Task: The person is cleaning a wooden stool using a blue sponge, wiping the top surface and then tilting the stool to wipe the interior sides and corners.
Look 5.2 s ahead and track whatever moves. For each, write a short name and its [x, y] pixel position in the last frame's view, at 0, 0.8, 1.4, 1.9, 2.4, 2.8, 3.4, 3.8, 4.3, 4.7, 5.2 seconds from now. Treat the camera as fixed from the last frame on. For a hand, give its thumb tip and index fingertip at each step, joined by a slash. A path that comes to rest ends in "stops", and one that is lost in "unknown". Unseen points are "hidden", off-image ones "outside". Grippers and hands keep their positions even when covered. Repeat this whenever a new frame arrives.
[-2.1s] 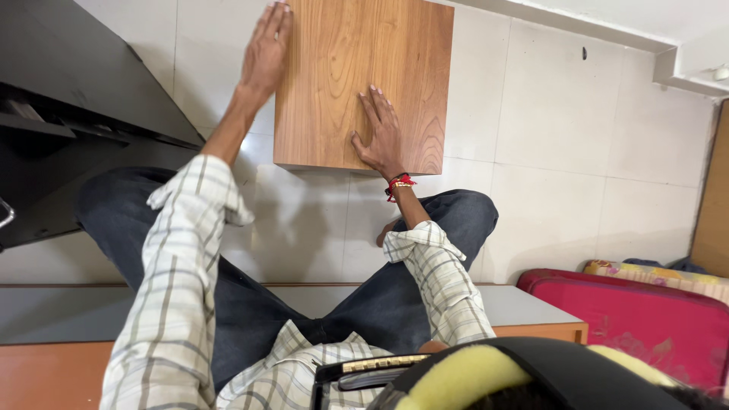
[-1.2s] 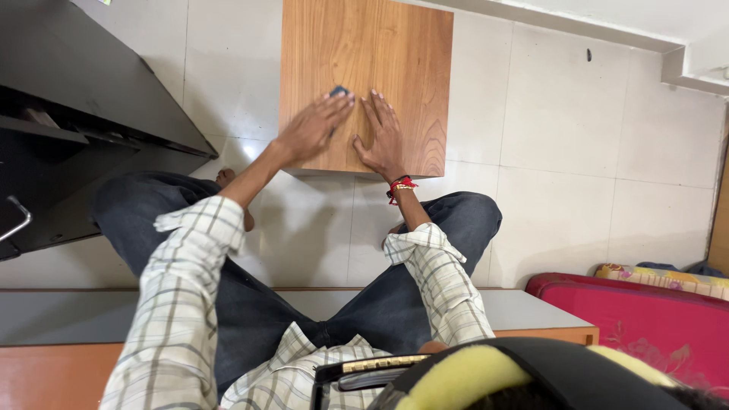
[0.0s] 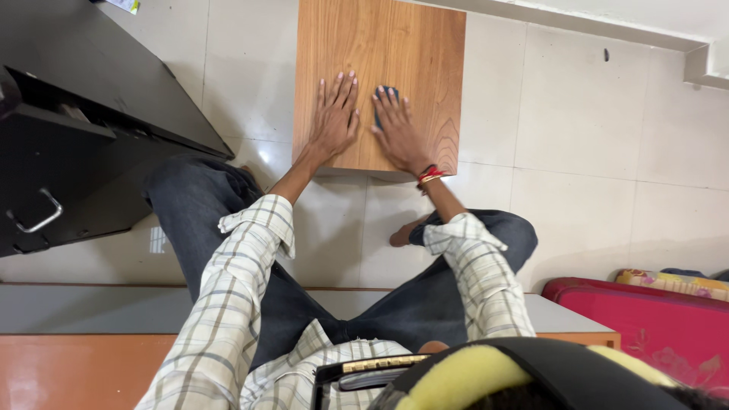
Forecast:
blue sponge: [385, 104] [430, 74] [440, 56] [436, 69] [417, 127] [433, 143] [343, 167] [349, 167] [379, 170] [394, 173] [419, 176]
left hand: [356, 114]/[353, 80] [357, 116]/[354, 81] [356, 113]/[354, 81] [355, 114]/[353, 81] [354, 118]/[351, 88] [333, 154]/[342, 130] [323, 148]/[327, 121] stops
right hand: [370, 126]/[378, 93] [433, 82]/[423, 70] [444, 55]/[435, 51] [435, 74]/[428, 68] [420, 140]/[408, 130] [426, 150]/[421, 139] [344, 178]/[336, 174] [351, 178]/[344, 174] [377, 176]/[375, 171] [391, 180]/[387, 173] [415, 180]/[412, 175]

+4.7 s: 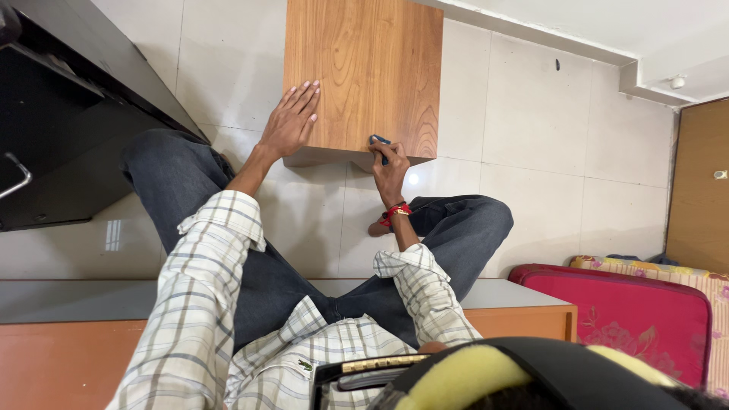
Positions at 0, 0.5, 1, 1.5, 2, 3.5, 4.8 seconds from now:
wooden stool: [363, 76] [363, 76] [363, 76] [363, 76] [356, 80] [404, 110] [441, 125]
blue sponge: [380, 145] [403, 148] [430, 146] [438, 139] [431, 135] hidden [492, 120]
left hand: [314, 116]/[317, 90] [313, 116]/[316, 90] [313, 117]/[316, 90] [312, 116]/[313, 88] [306, 100]/[277, 73] [399, 122]/[391, 61] [446, 150]/[450, 129]
right hand: [377, 151]/[374, 144] [400, 152]/[397, 147] [426, 147]/[424, 142] [435, 135]/[436, 128] [425, 125]/[434, 121] [459, 196]/[453, 195] [456, 121]/[505, 93]

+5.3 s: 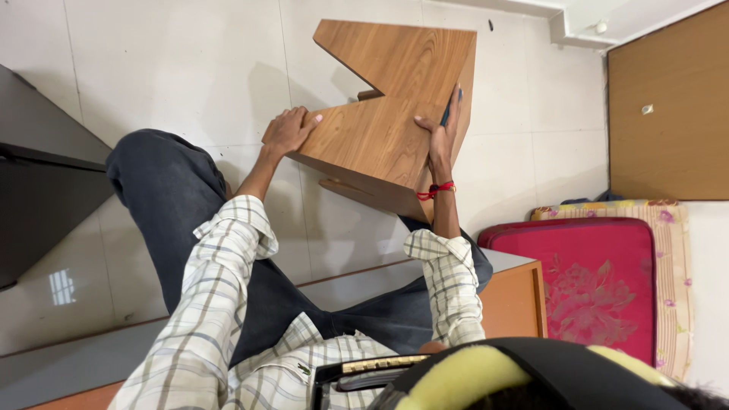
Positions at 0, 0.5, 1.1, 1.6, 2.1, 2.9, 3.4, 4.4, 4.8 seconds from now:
wooden stool: [396, 112] [389, 107] [394, 99] [395, 96] [380, 92] [359, 92] [361, 93] [366, 100] [366, 100]
blue sponge: [449, 112] [448, 92] [460, 94] [464, 91] [446, 84] [430, 85] [384, 107] [394, 117] [349, 144]
left hand: [317, 118]/[305, 118] [317, 123]/[305, 124] [330, 125]/[314, 128] [336, 133]/[319, 135] [313, 128]/[301, 140] [292, 125]/[282, 140] [292, 126]/[282, 143] [306, 176]/[312, 144] [304, 195]/[317, 147]
right hand: [416, 122]/[458, 86] [419, 113]/[449, 64] [435, 113]/[466, 63] [440, 114]/[468, 63] [426, 107]/[448, 52] [410, 104]/[431, 54] [380, 127]/[389, 95] [378, 142]/[376, 114] [338, 165]/[336, 135]

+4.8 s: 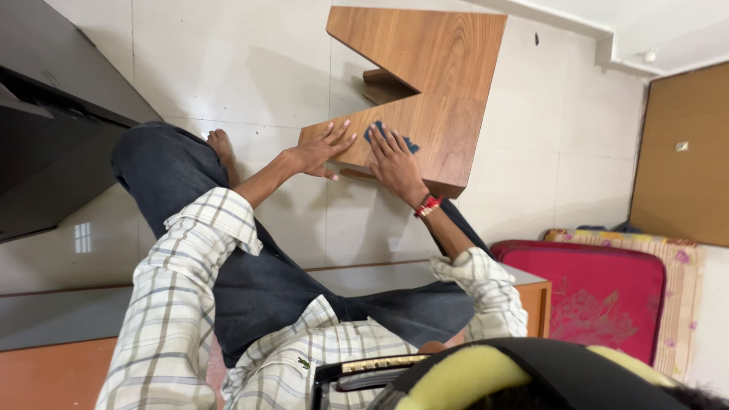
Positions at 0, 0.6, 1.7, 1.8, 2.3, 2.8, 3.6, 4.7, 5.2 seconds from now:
blue sponge: [387, 138] [376, 145] [338, 137] [332, 137] [324, 145] [342, 148] [412, 121] [479, 45] [464, 43]
left hand: [334, 182]/[354, 136] [305, 154]/[334, 123] [304, 153]/[310, 126] [303, 153]/[313, 131] [300, 147]/[301, 108] [303, 138]/[317, 121] [299, 137]/[314, 123] [317, 133]/[360, 131] [311, 136]/[358, 134]
right hand: [373, 157]/[375, 128] [356, 174]/[361, 139] [330, 168]/[321, 138] [320, 161]/[316, 132] [310, 178]/[306, 144] [324, 180]/[323, 144] [393, 153]/[400, 116] [446, 62]/[478, 33] [428, 68]/[459, 31]

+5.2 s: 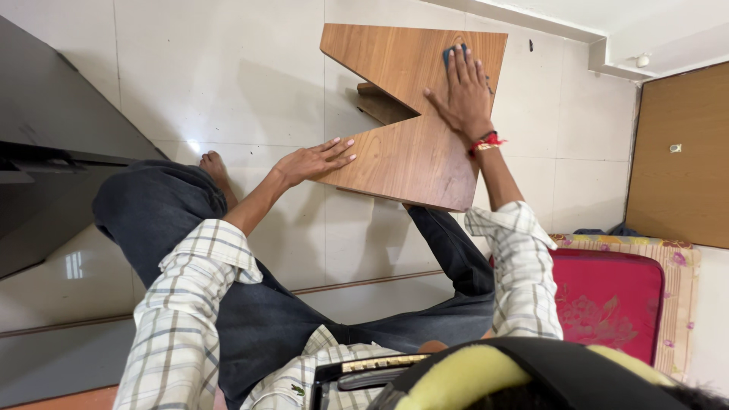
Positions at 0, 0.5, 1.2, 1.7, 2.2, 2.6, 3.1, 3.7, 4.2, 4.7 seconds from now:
blue sponge: [460, 63] [469, 54] [394, 50] [373, 37] [355, 36] [342, 37] [344, 53] [368, 54] [414, 62] [420, 95]
left hand: [307, 158]/[355, 154] [310, 157]/[356, 155] [317, 160]/[358, 156] [322, 159]/[361, 154] [326, 159]/[359, 153] [325, 156]/[357, 149] [323, 157]/[357, 151] [322, 156]/[358, 152] [315, 154]/[357, 153] [309, 152]/[354, 149]
right hand: [424, 88]/[454, 51] [430, 74]/[460, 40] [368, 92]/[379, 45] [345, 67]/[363, 27] [331, 66]/[341, 26] [324, 73]/[330, 32] [336, 86]/[334, 49] [359, 74]/[361, 40] [403, 84]/[407, 50] [407, 124]/[414, 85]

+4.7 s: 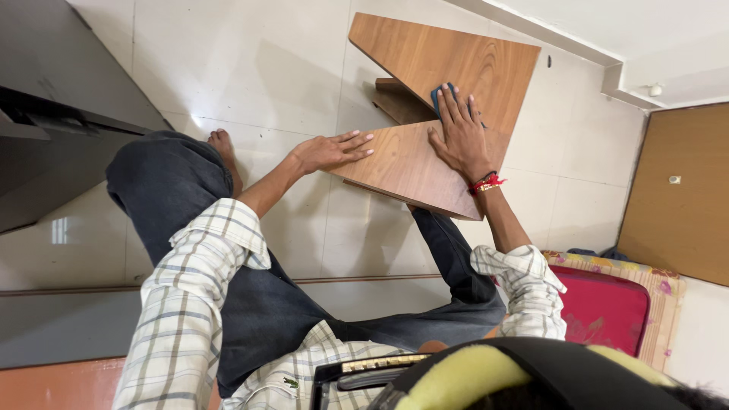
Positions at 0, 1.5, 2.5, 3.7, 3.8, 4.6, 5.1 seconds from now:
blue sponge: [448, 102] [426, 142] [414, 152] [341, 140] [314, 144] [302, 154] [306, 165]
left hand: [327, 146]/[372, 149] [338, 169]/[370, 145] [412, 177]/[415, 151] [329, 157]/[346, 133] [311, 156]/[321, 134] [300, 153]/[297, 151] [308, 165]/[303, 160]
right hand: [431, 130]/[443, 92] [409, 162]/[425, 131] [407, 167]/[442, 128] [389, 194]/[420, 133] stops

